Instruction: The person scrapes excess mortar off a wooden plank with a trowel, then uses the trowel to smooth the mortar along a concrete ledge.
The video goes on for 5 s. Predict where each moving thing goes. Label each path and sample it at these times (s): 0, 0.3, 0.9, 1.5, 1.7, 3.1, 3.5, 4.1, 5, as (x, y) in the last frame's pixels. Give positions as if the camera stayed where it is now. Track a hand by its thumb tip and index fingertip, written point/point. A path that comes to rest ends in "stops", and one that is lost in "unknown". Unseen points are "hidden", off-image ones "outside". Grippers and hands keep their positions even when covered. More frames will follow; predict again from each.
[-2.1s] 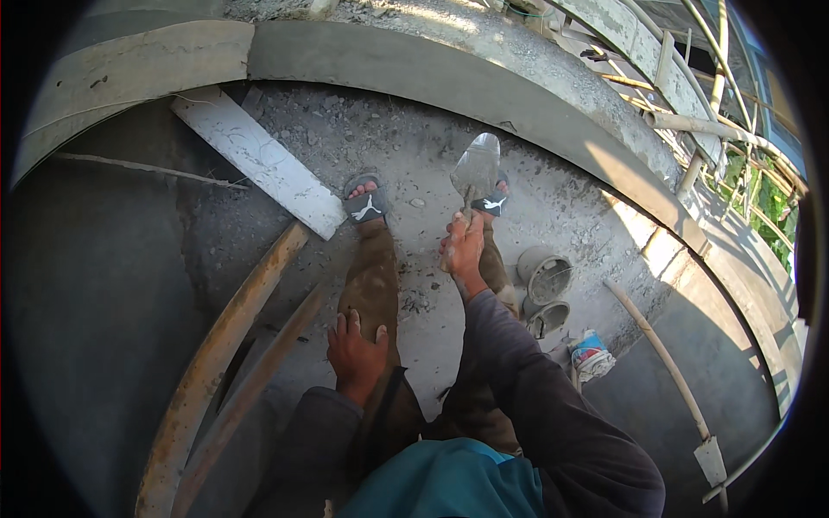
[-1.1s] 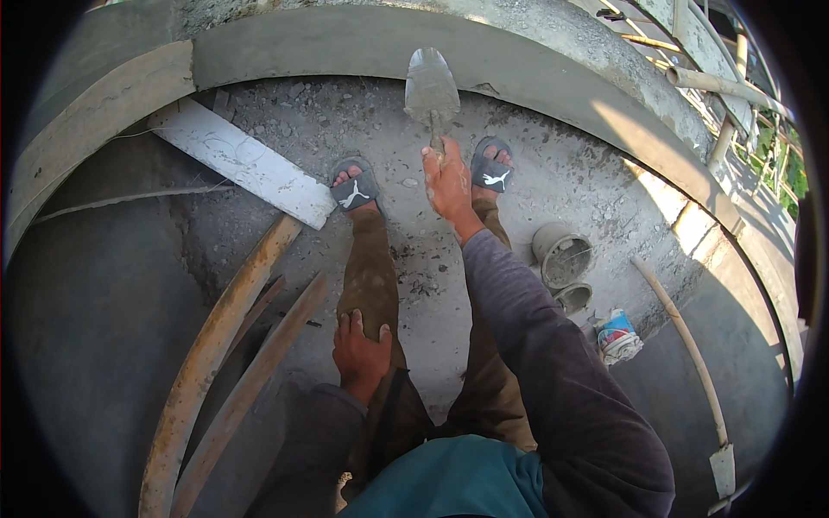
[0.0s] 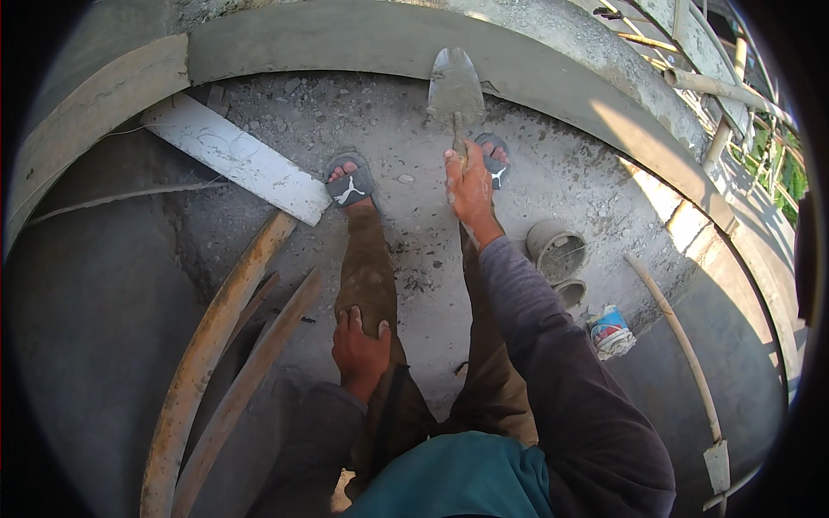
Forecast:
metal trowel with wooden handle: (457, 106) (490, 124) (399, 75) (429, 102) (385, 85) (430, 107) (331, 60) (388, 96) (390, 92)
right hand: (446, 150)/(459, 141) (479, 161)/(498, 149) (398, 119)/(417, 105) (420, 144)/(438, 134) (385, 128)/(404, 116) (419, 147)/(434, 141) (330, 102)/(354, 86) (379, 137)/(397, 128) (382, 132)/(398, 124)

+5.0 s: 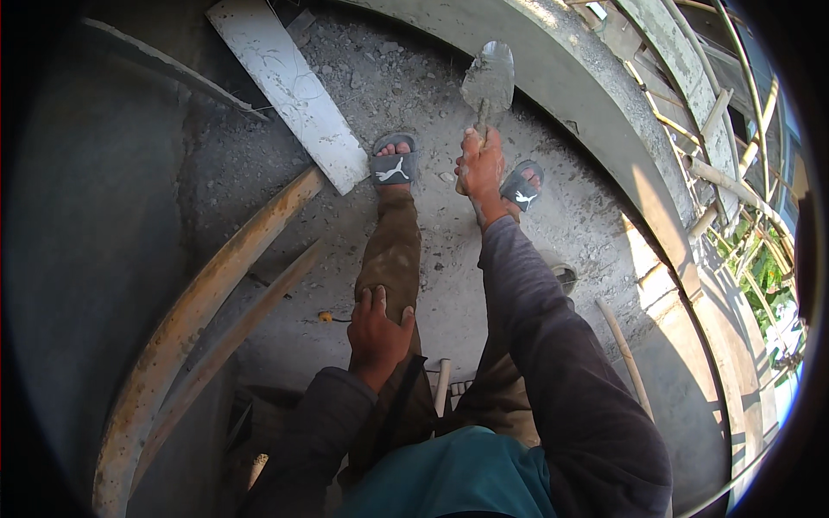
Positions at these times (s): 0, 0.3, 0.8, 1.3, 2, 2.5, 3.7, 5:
metal trowel with wooden handle: (486, 96) (481, 71) (454, 68) (476, 79) (442, 28) (428, 57) (353, 40) (537, 142)
right hand: (468, 128)/(477, 126) (464, 105)/(476, 102) (435, 104)/(452, 98) (455, 112)/(467, 110) (421, 64)/(437, 61) (411, 91)/(430, 85) (361, 77)/(382, 65) (512, 162)/(511, 166)

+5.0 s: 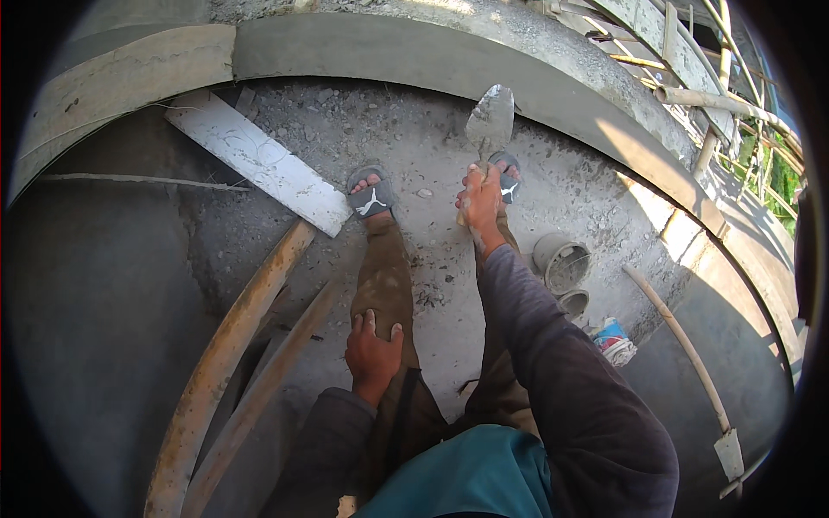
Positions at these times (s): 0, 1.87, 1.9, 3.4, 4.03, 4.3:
metal trowel with wooden handle: (488, 133) (596, 183) (597, 185) (588, 174) (567, 161) (577, 171)
left hand: (397, 326)/(368, 308) (391, 291)/(363, 277) (392, 290)/(363, 277) (396, 296)/(367, 285) stops
right hand: (468, 162)/(473, 165) (583, 200)/(583, 201) (583, 200)/(583, 201) (576, 195)/(578, 195) (557, 188)/(562, 185) (565, 196)/(567, 194)

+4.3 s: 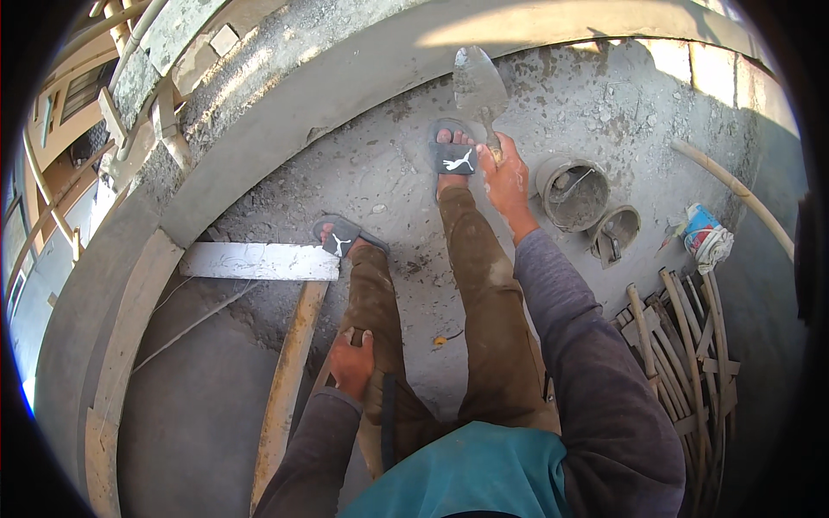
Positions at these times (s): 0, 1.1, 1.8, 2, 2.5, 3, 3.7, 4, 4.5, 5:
metal trowel with wooden handle: (482, 100) (389, 109) (330, 159) (397, 113) (329, 149) (365, 119) (200, 280) (122, 325) (148, 358) (104, 446)
left hand: (369, 330)/(350, 326) (373, 334)/(356, 331) (373, 334)/(356, 330) (374, 334)/(357, 331) (378, 335)/(361, 331) (378, 338)/(363, 333) (372, 333)/(363, 329) (365, 332)/(361, 326) (372, 330)/(367, 322) (324, 348)/(327, 336)
right hand: (479, 143)/(493, 132) (402, 153)/(418, 134) (371, 184)/(378, 159) (409, 158)/(424, 137) (364, 177)/(370, 150) (368, 164)/(387, 142) (235, 322)/(228, 293) (163, 355)/(147, 334) (128, 342)/(120, 354) (77, 447)/(74, 455)

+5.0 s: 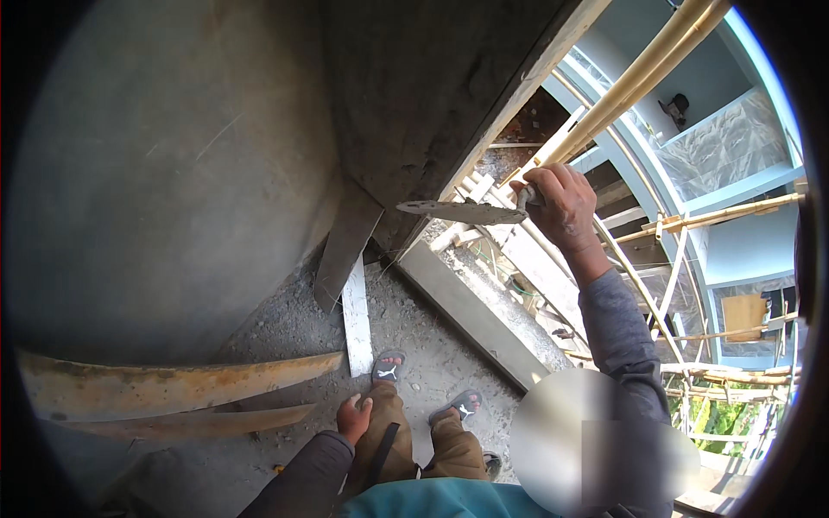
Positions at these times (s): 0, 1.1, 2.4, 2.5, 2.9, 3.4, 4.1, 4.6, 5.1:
metal trowel with wooden handle: (482, 214) (621, 128) (502, 490) (498, 499) (546, 500) (563, 464) (569, 448) stops
left hand: (372, 397)/(360, 392) (337, 395)/(328, 390) (402, 361)/(386, 353) (442, 381)/(427, 369) (507, 444)/(501, 416) (492, 428)/(491, 400) (493, 433)/(494, 411) stops
right hand: (521, 183)/(532, 176) (646, 234)/(627, 205) (482, 499)/(485, 501) (479, 503)/(482, 504) (527, 509)/(531, 512) (550, 471)/(555, 474) (556, 455)/(560, 458) stops

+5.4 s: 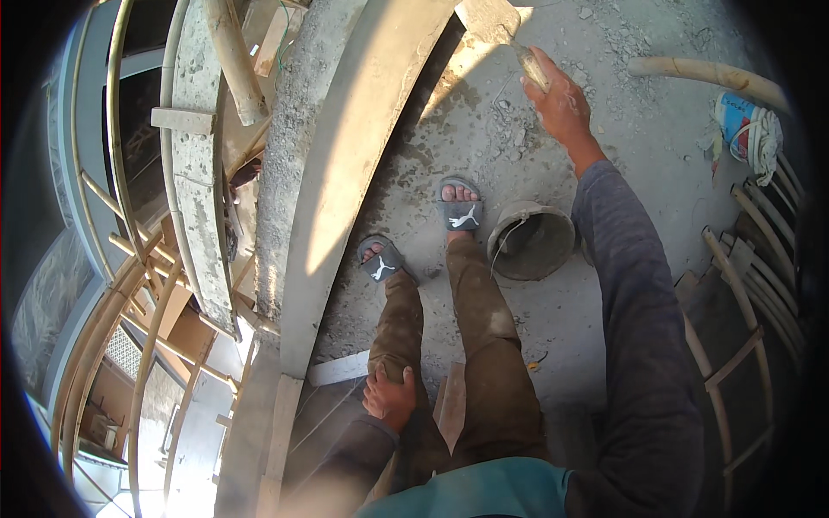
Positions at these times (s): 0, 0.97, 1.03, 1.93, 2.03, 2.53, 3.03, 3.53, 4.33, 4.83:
metal trowel with wooden handle: (497, 26) (489, 39) (494, 33) (459, 76) (478, 50) (459, 73) (439, 107) (566, 133) (443, 100) (456, 93)
right hand: (526, 77)/(535, 48) (525, 88)/(530, 55) (525, 88)/(531, 55) (508, 124)/(505, 86) (515, 108)/(517, 72) (509, 124)/(507, 87) (492, 157)/(485, 120) (555, 189)/(567, 170) (483, 154)/(489, 123) (484, 153)/(493, 123)

